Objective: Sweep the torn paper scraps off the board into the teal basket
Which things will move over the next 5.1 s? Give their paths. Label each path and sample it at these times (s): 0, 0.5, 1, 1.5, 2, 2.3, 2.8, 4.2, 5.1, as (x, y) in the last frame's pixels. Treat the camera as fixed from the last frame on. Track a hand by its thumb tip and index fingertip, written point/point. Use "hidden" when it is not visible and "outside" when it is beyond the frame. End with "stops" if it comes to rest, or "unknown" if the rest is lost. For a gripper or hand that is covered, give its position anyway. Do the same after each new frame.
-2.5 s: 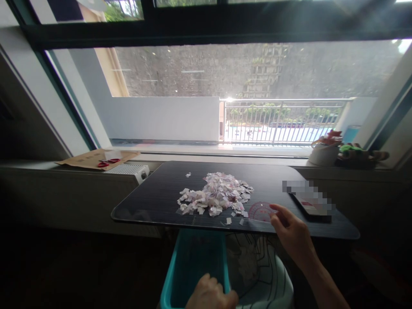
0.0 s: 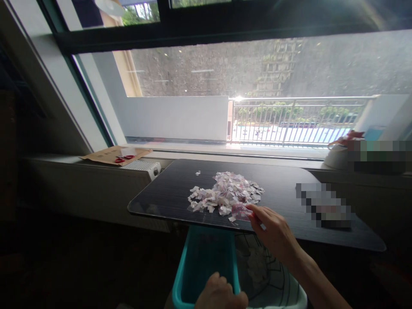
pink transparent protractor: (241, 211) (241, 212) (246, 208) (245, 207) (247, 210) (257, 214) (252, 211) (255, 209) (245, 207)
right hand: (254, 215)/(246, 207) (254, 215)/(246, 208) (256, 213)/(249, 206) (256, 212)/(249, 205) (260, 214)/(252, 207) (269, 217)/(262, 209) (263, 215)/(257, 206) (266, 213)/(260, 205) (256, 211)/(250, 203)

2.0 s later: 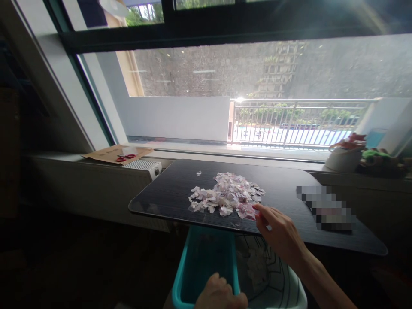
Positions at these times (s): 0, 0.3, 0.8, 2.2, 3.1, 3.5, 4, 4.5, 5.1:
pink transparent protractor: (248, 210) (257, 215) (252, 212) (256, 209) (246, 208) (251, 213) (254, 211) (255, 212) (272, 215)
right hand: (260, 215)/(253, 208) (269, 218)/(263, 210) (264, 215)/(258, 207) (267, 214)/(261, 206) (257, 212)/(251, 204) (262, 217)/(255, 210) (267, 216)/(260, 208) (266, 217)/(260, 208) (286, 222)/(281, 212)

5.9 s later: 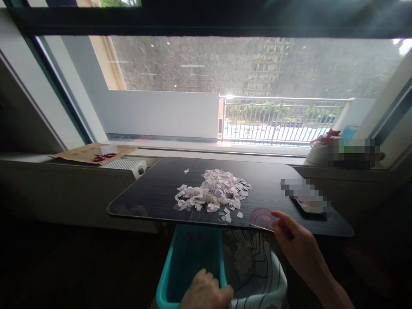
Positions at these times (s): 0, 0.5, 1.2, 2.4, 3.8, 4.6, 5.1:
pink transparent protractor: (261, 219) (257, 213) (264, 209) (262, 203) stops
left hand: (222, 299)/(223, 300) (225, 304)/(223, 303) (223, 305)/(220, 302) (247, 229)/(247, 222) unknown
right hand: (275, 225)/(271, 216) (267, 214)/(264, 207) (275, 211)/(273, 205) (274, 204)/(272, 200) stops

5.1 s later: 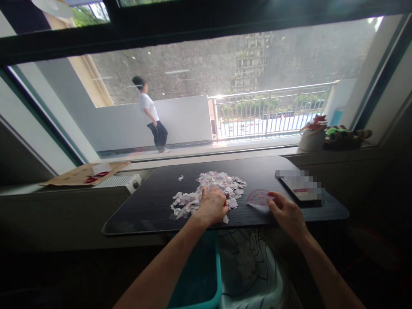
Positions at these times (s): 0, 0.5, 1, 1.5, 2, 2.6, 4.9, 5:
pink transparent protractor: (259, 200) (259, 200) (261, 201) (240, 208) (233, 210) (246, 212) (252, 207) (254, 205)
left hand: (228, 206)/(226, 210) (228, 206)/(227, 209) (215, 208)/(216, 213) (206, 216)/(210, 218) (219, 283)/(224, 267) (226, 305)/(231, 296) (224, 291)/(225, 299) (225, 292)/(225, 298)
right hand: (269, 199)/(267, 195) (269, 199)/(268, 195) (270, 199)/(269, 196) (250, 211)/(246, 204) (247, 212)/(243, 204) (257, 213)/(253, 206) (262, 204)/(260, 200) (264, 204)/(261, 199)

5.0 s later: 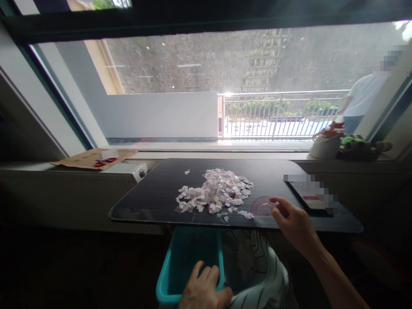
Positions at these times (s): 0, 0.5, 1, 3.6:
left hand: (225, 290)/(225, 296) (228, 296)/(225, 298) (229, 302)/(224, 300) unknown
right hand: (273, 207)/(269, 202) (272, 209)/(268, 203) (273, 208)/(270, 203) (274, 216)/(270, 209)

